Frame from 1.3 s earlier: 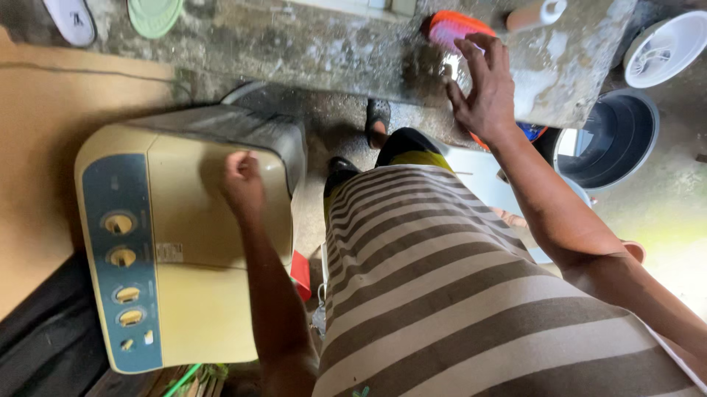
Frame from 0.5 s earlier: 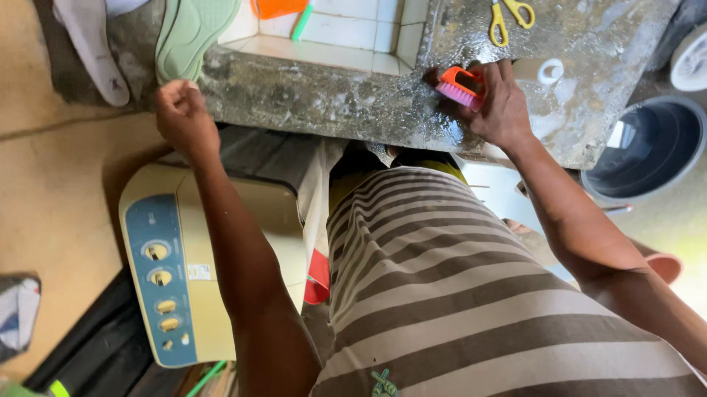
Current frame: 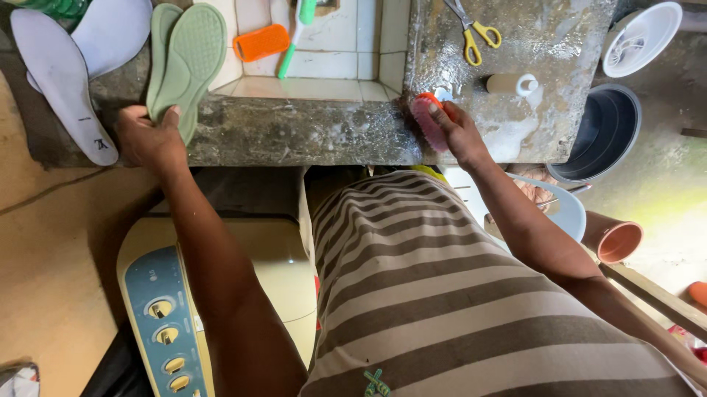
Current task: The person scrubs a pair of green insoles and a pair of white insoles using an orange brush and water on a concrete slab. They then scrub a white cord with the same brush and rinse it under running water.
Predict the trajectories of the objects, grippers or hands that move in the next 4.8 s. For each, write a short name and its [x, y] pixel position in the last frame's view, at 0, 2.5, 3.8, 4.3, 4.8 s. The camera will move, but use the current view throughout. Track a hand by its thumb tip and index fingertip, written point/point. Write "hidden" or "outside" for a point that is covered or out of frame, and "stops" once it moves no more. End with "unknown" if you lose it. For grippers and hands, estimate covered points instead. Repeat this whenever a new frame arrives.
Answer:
green insole: [192, 61] [251, 94] [267, 78] [264, 82] [329, 86]
left hand: [178, 112]/[148, 115] [236, 103]/[227, 99] [247, 97]/[243, 93] [245, 97]/[239, 93] [304, 86]/[305, 82]
right hand: [435, 109]/[429, 113] [334, 56]/[347, 30] [322, 53]/[326, 31] unknown

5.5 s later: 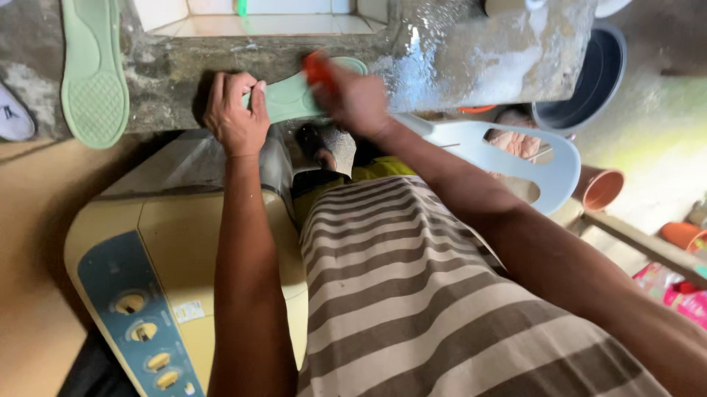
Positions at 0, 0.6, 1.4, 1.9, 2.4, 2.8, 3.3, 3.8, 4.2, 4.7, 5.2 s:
orange scrub brush: [320, 75] [403, 33] [357, 11] [355, 12] [354, 12] [352, 12] [269, 28] [294, 42] [325, 31] [445, 17] [557, 11]
green insole: [296, 95] [309, 91] [299, 56] [290, 76] [290, 71] [299, 63] [352, 39] [263, 57] [291, 58] [322, 51] [466, 24]
left hand: [260, 74]/[250, 78] [264, 73]/[255, 74] [303, 24]/[284, 24] [249, 80]/[241, 83] [239, 78]/[227, 85] [246, 75]/[233, 81] [250, 71]/[238, 72] [244, 82]/[235, 82] [267, 72]/[254, 76] [286, 81]/[275, 78] [473, 20]/outside
right hand: [318, 74]/[320, 39] [397, 12]/[406, 19] outside unknown

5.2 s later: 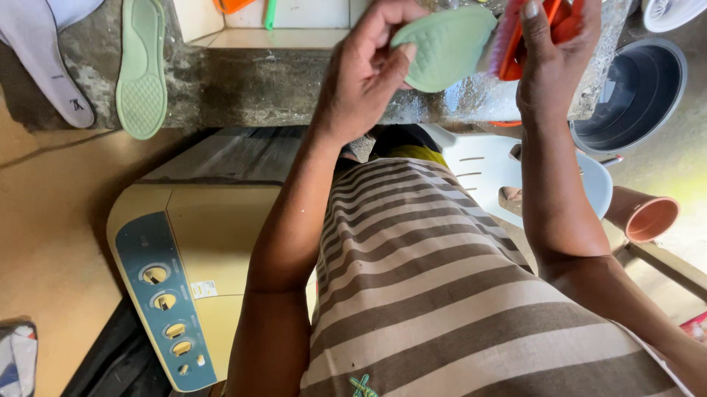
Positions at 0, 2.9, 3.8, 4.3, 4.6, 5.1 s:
orange scrub brush: [519, 35] hidden [352, 46] [372, 57] [381, 94] [399, 84]
green insole: [444, 47] [165, 88] stops
green insole: [141, 66] [248, 105] [283, 95] [283, 102] [304, 88] [309, 64]
left hand: [410, 47]/[420, 25] [235, 115]/[218, 111] [261, 105]/[244, 108] [257, 107]/[229, 96] [331, 91]/[318, 58] [306, 42]/[307, 28]

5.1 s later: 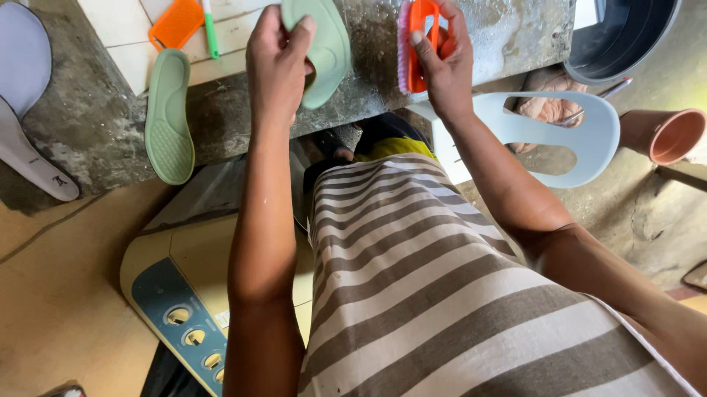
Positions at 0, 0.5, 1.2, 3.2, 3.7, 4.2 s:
orange scrub brush: [419, 46] [345, 56] [306, 97] hidden hidden [248, 21]
green insole: [323, 50] [310, 95] [331, 80] [160, 96] stops
white insole with logo: [31, 154] [31, 154] [31, 154] [93, 88] [228, 49] [253, 67]
left hand: [308, 25]/[304, 9] [281, 119]/[273, 121] [276, 127]/[266, 134] [140, 172]/[121, 161] [246, 97]/[230, 93] [258, 91]/[245, 89]
right hand: [413, 34]/[427, 3] [337, 73]/[342, 37] [313, 106]/[305, 77] unknown

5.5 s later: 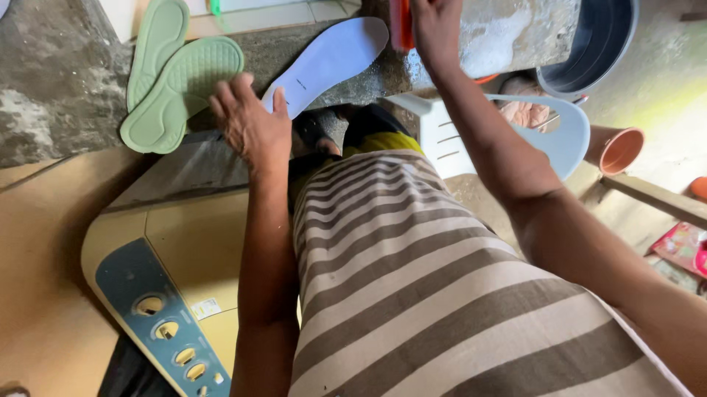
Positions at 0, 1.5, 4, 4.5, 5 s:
orange scrub brush: [402, 22] hidden hidden [287, 92] [315, 73]
white insole with logo: [327, 64] [311, 95] [289, 47] [331, 77] [306, 70]
left hand: [283, 97]/[256, 86] [269, 119]/[244, 121] [251, 40]/[240, 37] [276, 92]/[276, 92] [277, 86]/[277, 92]
right hand: [416, 4]/[416, 19] [237, 44]/[222, 5] unknown

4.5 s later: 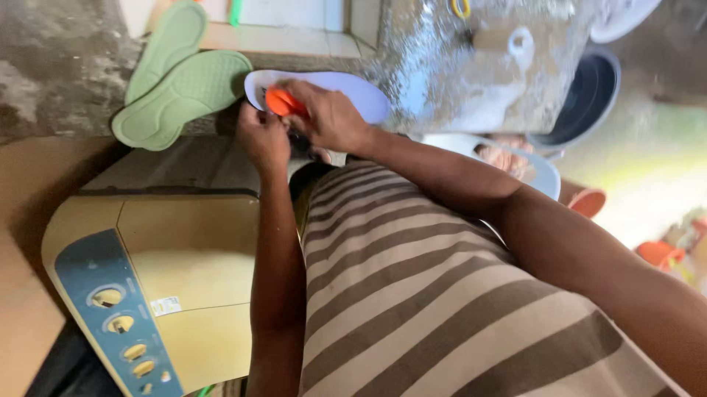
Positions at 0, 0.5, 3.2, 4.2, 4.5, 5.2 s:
orange scrub brush: [284, 103] [315, 89] outside [309, 57] outside [470, 59]
white insole with logo: [331, 90] [308, 78] [165, 48] stops
white insole with logo: hidden hidden [314, 55] [347, 40] [357, 72] [378, 26]
left hand: [273, 99]/[273, 98] [275, 92]/[274, 98] [278, 82]/[258, 73] [292, 91]/[275, 87] [316, 92]/[296, 74] [364, 4]/outside
right hand: [295, 109]/[288, 72] [336, 104]/[330, 73] [298, 13]/outside [339, 64]/[335, 36] outside [476, 54]/[479, 37]

